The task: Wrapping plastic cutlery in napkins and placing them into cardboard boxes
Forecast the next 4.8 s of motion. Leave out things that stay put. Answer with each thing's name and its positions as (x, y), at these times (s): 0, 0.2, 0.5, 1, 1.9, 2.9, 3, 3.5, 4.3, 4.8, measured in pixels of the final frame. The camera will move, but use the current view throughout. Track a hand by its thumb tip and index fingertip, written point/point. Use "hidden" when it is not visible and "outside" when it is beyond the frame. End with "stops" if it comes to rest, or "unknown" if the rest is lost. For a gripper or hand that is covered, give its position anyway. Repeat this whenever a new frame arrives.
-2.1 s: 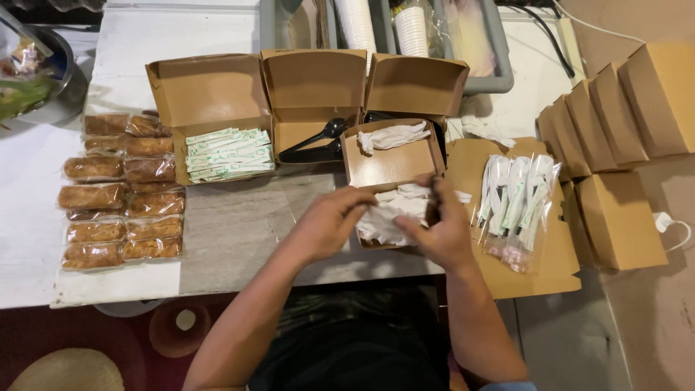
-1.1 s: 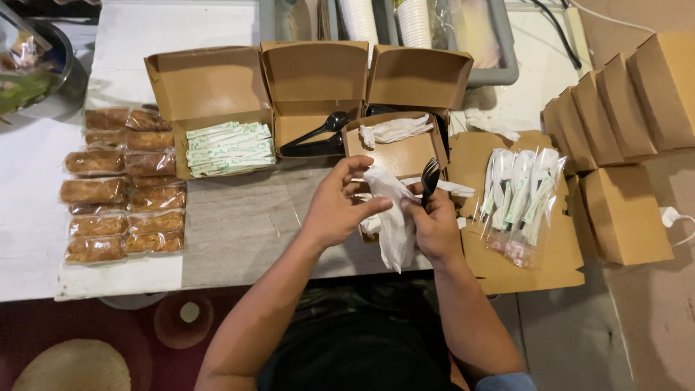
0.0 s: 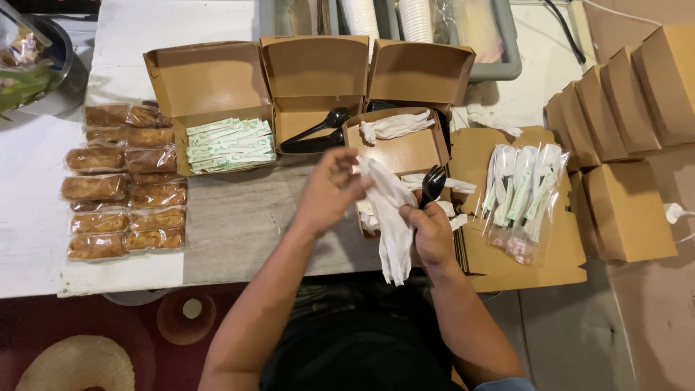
black plastic fork and spoon: (430, 189) (420, 186) (420, 188) (428, 182) (459, 160) (429, 167) (425, 163) (383, 184) (358, 195) (369, 208)
white paper napkin: (392, 220) (383, 220) (383, 218) (390, 221) (401, 215) (393, 225) (390, 228) (351, 179) (348, 181) (362, 200)
left hand: (368, 179)/(357, 157) (383, 197)/(378, 181) (386, 208)/(385, 185) (389, 224)/(387, 196) (400, 232)/(401, 222) (390, 235)/(391, 239) (382, 233)/(388, 236) (338, 181)/(354, 178) (365, 203)/(365, 186) (374, 215)/(374, 195)
right hand: (405, 209)/(398, 200) (397, 211)/(393, 193) (395, 213)/(391, 205) (397, 196)/(404, 206) (439, 158)/(432, 158) (413, 169)/(413, 175) (416, 167)/(412, 162) (395, 220)/(393, 196) (391, 218)/(393, 210) (507, 277)/(524, 258)

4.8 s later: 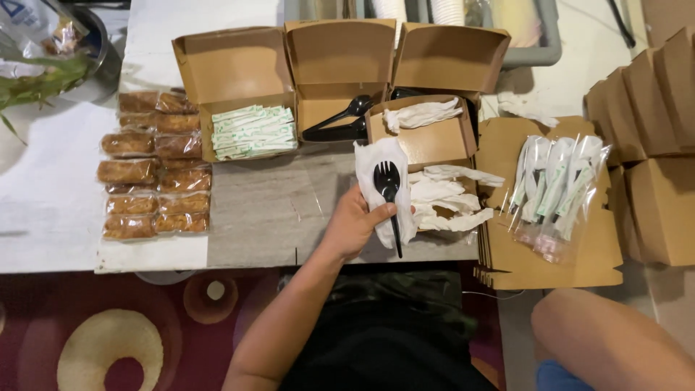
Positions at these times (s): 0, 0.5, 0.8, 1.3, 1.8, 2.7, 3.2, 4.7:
black plastic fork and spoon: (390, 199) (393, 200) (391, 196) (392, 196) (399, 203) (391, 228) (394, 223) (396, 224)
white paper napkin: (383, 190) (388, 194) (386, 193) (386, 191) (397, 184) (405, 206) (400, 198) (406, 206)
left hand: (395, 206)/(396, 186) (398, 210)/(398, 187) (395, 206)/(395, 185) (396, 205)/(397, 179) (402, 213)/(401, 182) (396, 226)/(404, 204) (398, 215)/(392, 188) (401, 197)/(406, 187)
right hand: (538, 276)/(558, 256) (583, 279)/(612, 249) (551, 261)/(580, 228) (429, 204)/(431, 177) (420, 205)/(413, 189) (428, 208)/(404, 190) (410, 235)/(400, 208) (400, 218)/(404, 196)

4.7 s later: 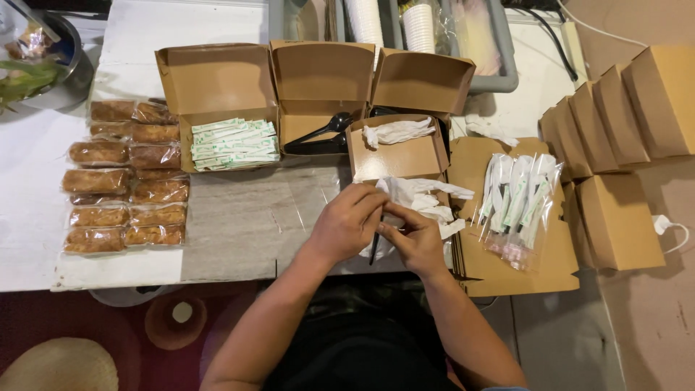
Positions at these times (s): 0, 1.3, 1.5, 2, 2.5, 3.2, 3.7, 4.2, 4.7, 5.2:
black plastic fork and spoon: (377, 232) (375, 226) (377, 225) (376, 224) (374, 229) (405, 196) (405, 200) (400, 198) (400, 196) (410, 193)
white paper napkin: (386, 215) (374, 220) (376, 219) (376, 218) (373, 226) (404, 192) (405, 194) (400, 192) (402, 192) (412, 189)
left hand: (382, 206)/(386, 196) (372, 192)/(368, 180) (376, 196)/(371, 182) (373, 194)/(370, 181) (378, 200)/(377, 187) (383, 220)/(383, 210) (391, 229)/(390, 219) (384, 230)/(386, 223) (385, 229)/(387, 217) (389, 219)/(386, 213)
right hand: (380, 228)/(383, 207) (376, 235)/(412, 187) (377, 233)/(418, 184) (373, 234)/(403, 204) (373, 237)/(376, 210) (403, 202)/(413, 177) (402, 206)/(409, 178) (392, 212)/(404, 178) (398, 203)/(412, 174) (404, 199)/(424, 173)

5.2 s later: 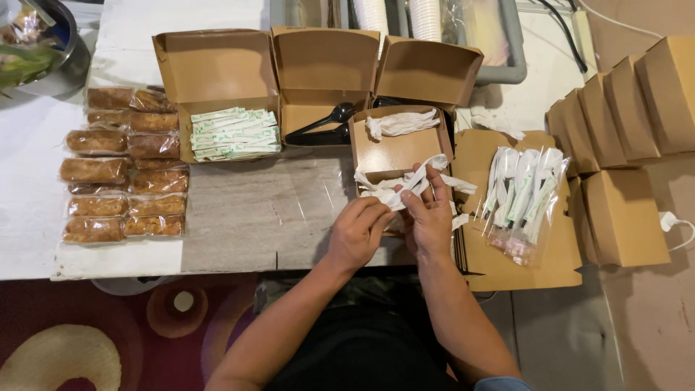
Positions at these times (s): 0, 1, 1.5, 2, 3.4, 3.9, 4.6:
black plastic fork and spoon: (412, 187) (421, 186) (421, 187) (429, 185) (441, 189) (449, 190) (468, 205)
white paper napkin: (414, 182) (423, 183) (423, 183) (430, 182) (443, 185) (449, 187) (469, 202)
left hand: (390, 214)/(387, 207) (387, 222)/(385, 213) (388, 214)/(388, 213) (390, 217)/(391, 218) (400, 221)/(391, 223) (399, 223)/(393, 226) (366, 187)/(361, 190)
right hand: (406, 193)/(426, 166) (411, 199)/(435, 169) (399, 209)/(435, 166) (407, 207)/(443, 166) (416, 209)/(455, 170) (421, 209)/(462, 171) (447, 221)/(487, 185)

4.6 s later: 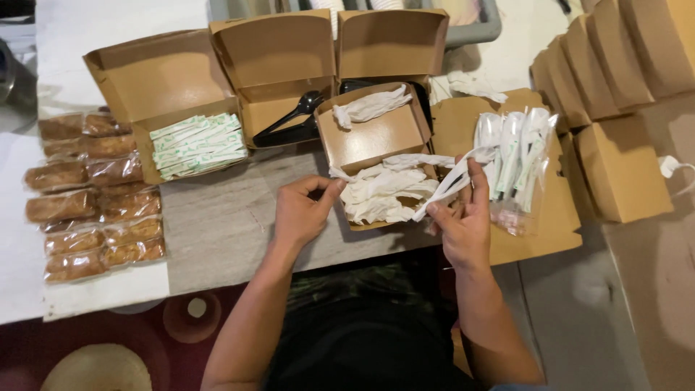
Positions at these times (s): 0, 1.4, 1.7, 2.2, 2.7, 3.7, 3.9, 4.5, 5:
black plastic fork and spoon: (452, 185) (341, 194) hidden hidden hidden hidden hidden hidden hidden
white paper napkin: (453, 181) (343, 188) (343, 185) (369, 191) (383, 187) (387, 185) (393, 194) (392, 191) (388, 199)
green and white toothpick packet: hidden (289, 185) (334, 213) (362, 211) (376, 205) (375, 207) (375, 214) (377, 209) (373, 218)
clear plastic sleeve: (285, 194) (285, 194) (285, 194) (285, 194) (285, 194) (297, 190) (314, 193) (329, 204) (331, 202)
left hand: (341, 182)/(338, 185) (278, 199)/(276, 185) (329, 220)/(324, 206) (352, 223)/(349, 214) (353, 226)/(344, 215) (287, 198)/(291, 189) (306, 199)/(311, 187) (339, 218)/(332, 200) (355, 221)/(365, 214)
right hand: (432, 205)/(470, 160) (334, 222)/(351, 167) (336, 220)/(354, 167) (367, 230)/(377, 172) (377, 209)/(392, 165) (380, 212)/(395, 165) (380, 224)/(403, 179) (381, 220)/(405, 176) (378, 227)/(402, 183)

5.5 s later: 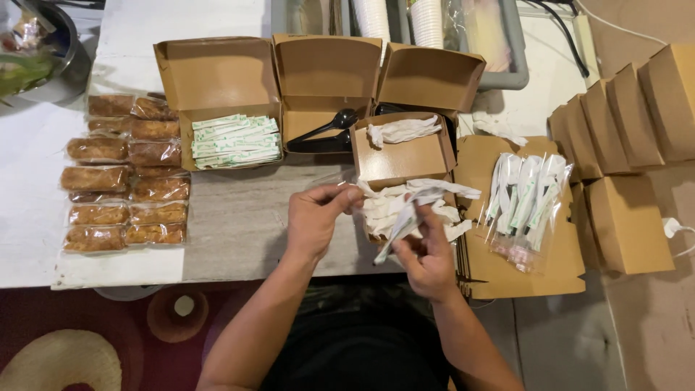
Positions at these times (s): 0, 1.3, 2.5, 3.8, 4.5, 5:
white paper napkin: (404, 219) (370, 231) (373, 212) (360, 198) (356, 184) (356, 178)
green and white toothpick packet: (395, 234) (368, 250) (376, 232) (365, 215) (362, 202) (360, 197)
clear plastic sleeve: (337, 190) (353, 215) (365, 212) (359, 198) stops
left hand: (354, 192)/(357, 190) (369, 211)/(369, 200) (378, 229)/(377, 226) (380, 225)/(377, 221) stops
right hand: (398, 244)/(419, 200) (369, 262)/(372, 220) (383, 247)/(408, 202) (377, 249)/(375, 247) (378, 248)/(386, 222) (383, 250)/(386, 223)

